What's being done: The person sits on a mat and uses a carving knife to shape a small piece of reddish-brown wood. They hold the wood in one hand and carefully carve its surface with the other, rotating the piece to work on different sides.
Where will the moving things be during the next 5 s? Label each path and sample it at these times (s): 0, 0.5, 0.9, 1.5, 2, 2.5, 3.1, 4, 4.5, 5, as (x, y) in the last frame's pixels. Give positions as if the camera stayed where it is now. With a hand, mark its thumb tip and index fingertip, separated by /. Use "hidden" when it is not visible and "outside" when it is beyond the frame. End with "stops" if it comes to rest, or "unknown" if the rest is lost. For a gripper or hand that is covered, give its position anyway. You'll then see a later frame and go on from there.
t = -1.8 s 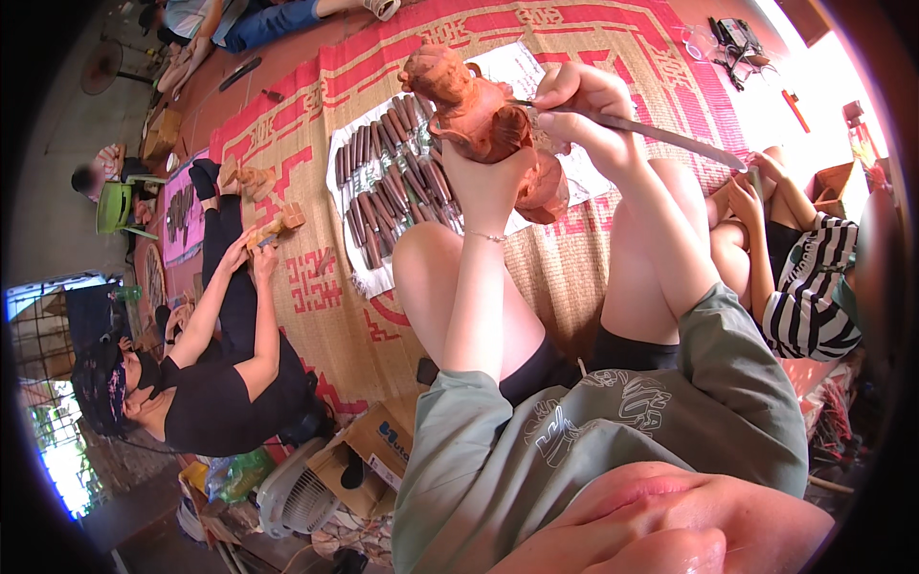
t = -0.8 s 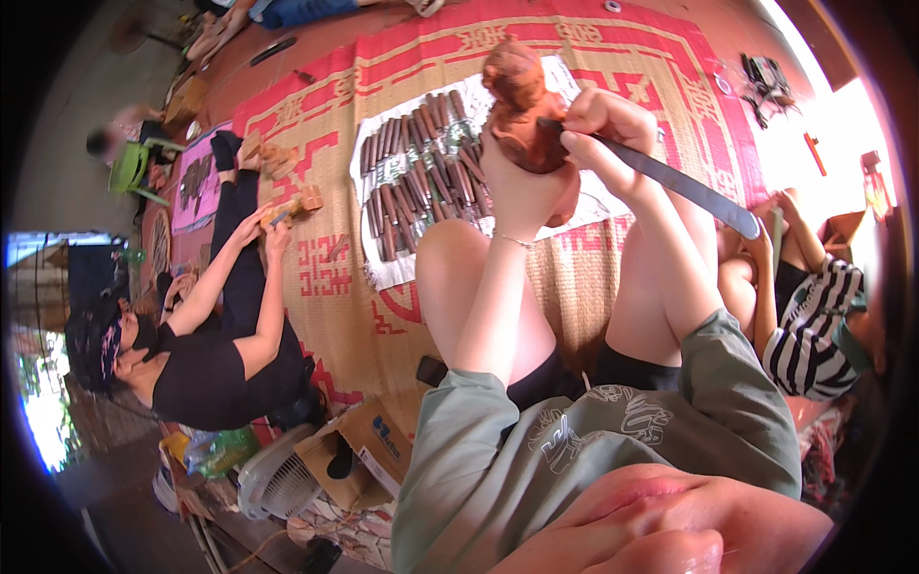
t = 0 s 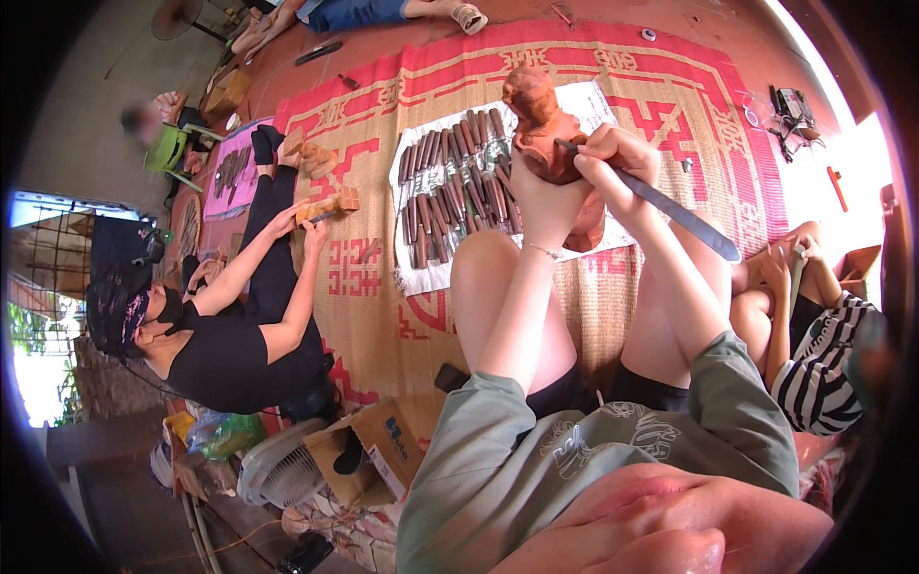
reddish-brown wooden figurine: (553, 151) (543, 152) (548, 151) (548, 150) (535, 151) (581, 234) (575, 261) (588, 243) (556, 255) (559, 263)
long flat metal carving knife: (650, 197) (646, 198) (648, 196) (653, 188) (642, 191) (680, 201) (652, 200) (707, 276) (629, 260) (620, 252)
left hand: (601, 166)/(551, 125) (590, 159)/(548, 128) (597, 159)/(550, 127) (597, 161)/(546, 124) (581, 154)/(531, 124) (592, 173)/(567, 149) (597, 261)/(582, 246) (607, 259)/(573, 227) (574, 254)/(553, 232) (567, 246)/(549, 229)
right hand: (583, 162)/(597, 171) (571, 162)/(585, 172) (575, 157)/(591, 164) (581, 156)/(590, 164) (568, 153)/(573, 159) (606, 157)/(609, 161) (622, 190)/(623, 186) (654, 242)/(655, 238) (589, 252)/(593, 248) (577, 249)/(578, 248)

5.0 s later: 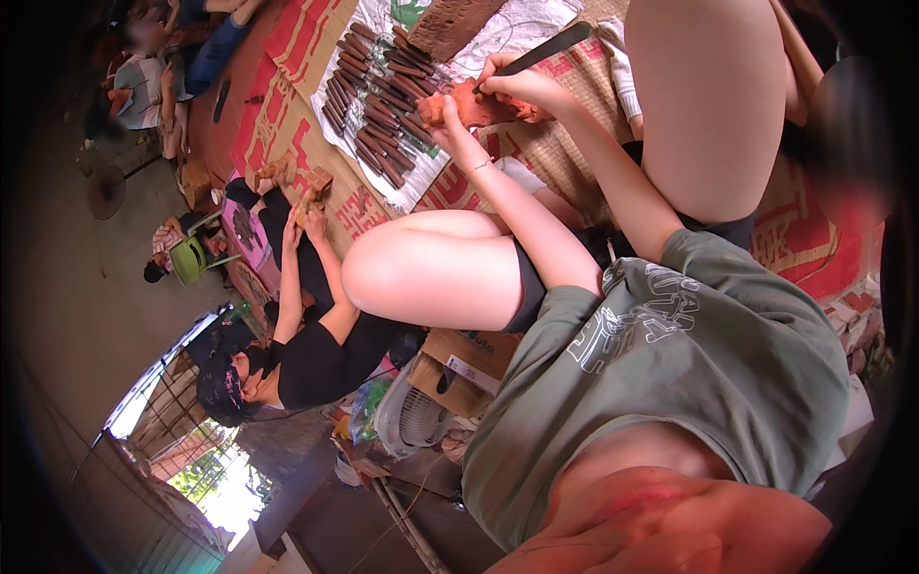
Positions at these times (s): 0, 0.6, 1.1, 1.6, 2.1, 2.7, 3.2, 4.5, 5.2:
reddish-brown wooden figurine: (481, 108) (488, 104) (497, 95) (514, 86) (489, 88) (491, 66) (492, 71) stops
long flat metal carving knife: (533, 56) (516, 45) (523, 42) (507, 11) (489, 4) outside (513, 7) outside (498, 2)
left hand: (475, 88)/(448, 86) (456, 78)/(443, 85) (476, 77)/(469, 98) (489, 72)/(458, 79) (472, 92)/(460, 100) (465, 77)/(473, 101) (464, 85)/(478, 96) (482, 80)/(479, 81) (460, 81)/(463, 90)
right hand: (483, 85)/(485, 83) (477, 79)/(475, 73) (496, 69)/(494, 66) (488, 53)/(497, 66) (484, 42)/(489, 52) (498, 39)/(504, 34) (495, 49)/(502, 49) (494, 39)/(499, 43) (492, 40)/(494, 44)

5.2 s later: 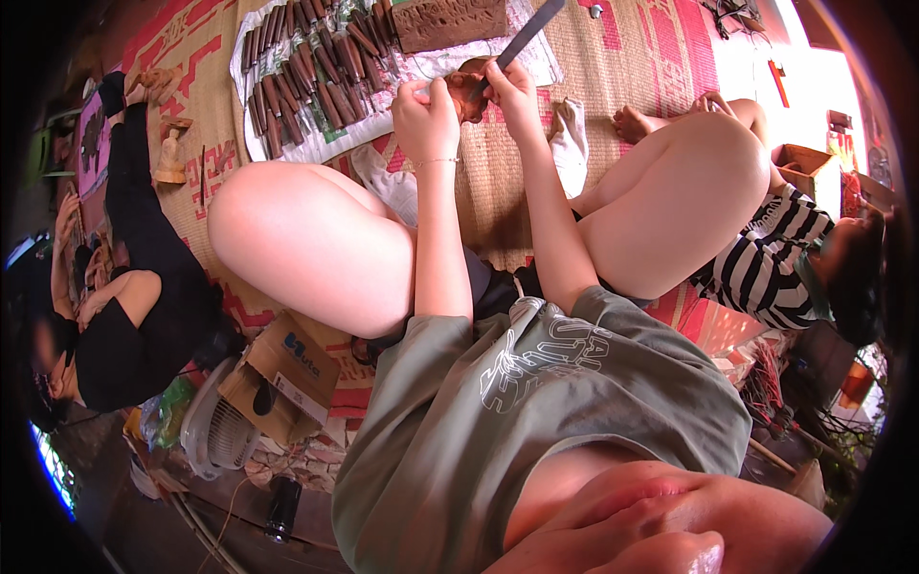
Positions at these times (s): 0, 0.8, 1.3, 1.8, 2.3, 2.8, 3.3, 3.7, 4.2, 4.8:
long flat metal carving knife: (523, 37) (529, 43) (509, 36) (535, 40) (522, 46) (531, 49) (529, 49) (522, 48) (543, 56) (550, 56)
left hand: (434, 81)/(423, 91) (440, 70)/(421, 78) (441, 70)/(422, 76) (446, 78)/(417, 83) (448, 78)/(416, 81) (449, 80)/(414, 80) (455, 81)/(418, 79) (443, 79)/(421, 83) (464, 78)/(415, 67) (458, 78)/(439, 85)
right hand: (488, 64)/(484, 67) (493, 64)/(486, 69) (480, 75)/(477, 80) (484, 69)/(480, 77) (487, 71)/(480, 76) (489, 70)/(482, 74) (492, 72)/(485, 81) (489, 71)/(482, 75) (505, 70)/(497, 73) (513, 70)/(503, 79)

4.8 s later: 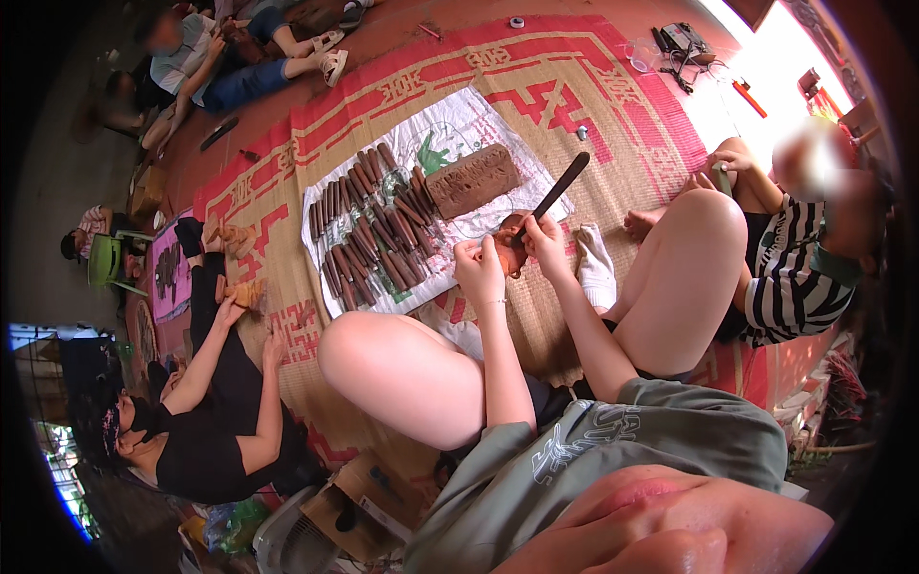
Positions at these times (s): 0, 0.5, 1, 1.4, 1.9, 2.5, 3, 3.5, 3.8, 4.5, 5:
left hand: (489, 236)/(476, 244) (488, 233)/(480, 243) (471, 234)/(476, 245) (483, 230)/(476, 241) (488, 231)/(473, 241) stops

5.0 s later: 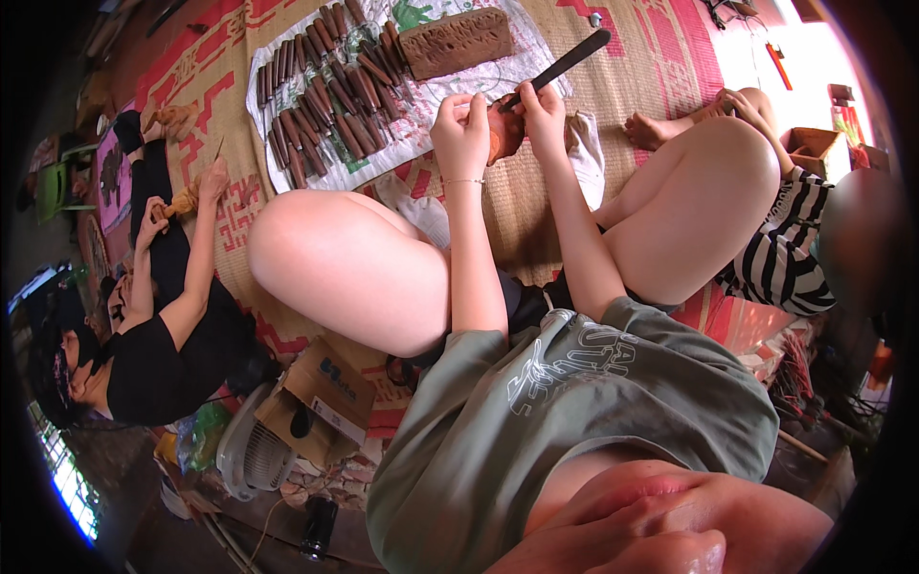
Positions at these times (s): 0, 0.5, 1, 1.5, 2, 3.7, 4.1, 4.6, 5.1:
long flat metal carving knife: (557, 69) (554, 69) (556, 71) (554, 70) (557, 68) (552, 68) (558, 71) (574, 78) (561, 70)

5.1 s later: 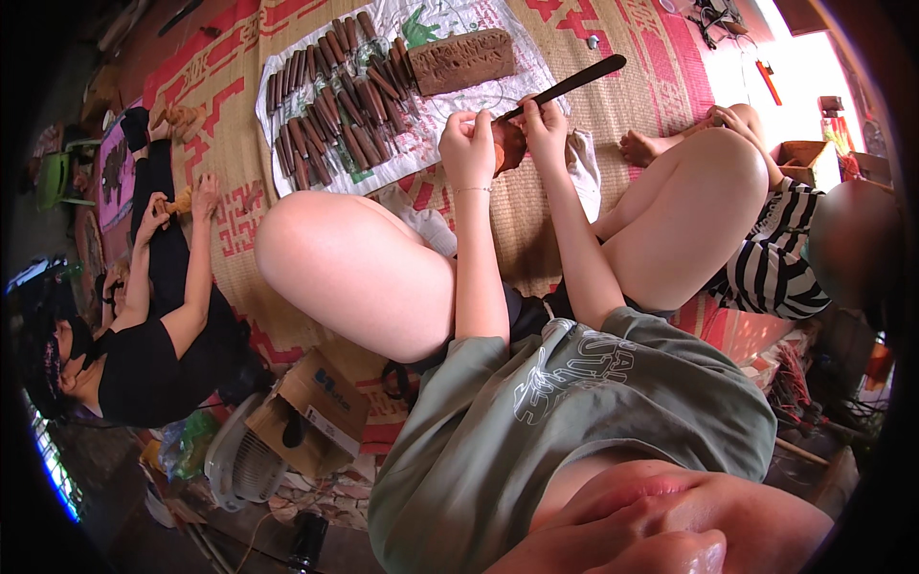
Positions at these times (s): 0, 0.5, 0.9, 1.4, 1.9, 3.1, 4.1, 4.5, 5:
long flat metal carving knife: (561, 88) (559, 85) (566, 89) (555, 92) (552, 87) (539, 83) (544, 88) stops
left hand: (484, 111)/(476, 120) (481, 114)/(473, 121) (477, 111)/(473, 122) (476, 111)/(471, 121) (479, 112)/(466, 117) (464, 118)/(440, 120) stops
right hand: (526, 100)/(520, 104) (523, 102)/(518, 106) (529, 99)/(522, 103) (512, 114)/(515, 111) (504, 111)/(508, 103) stops

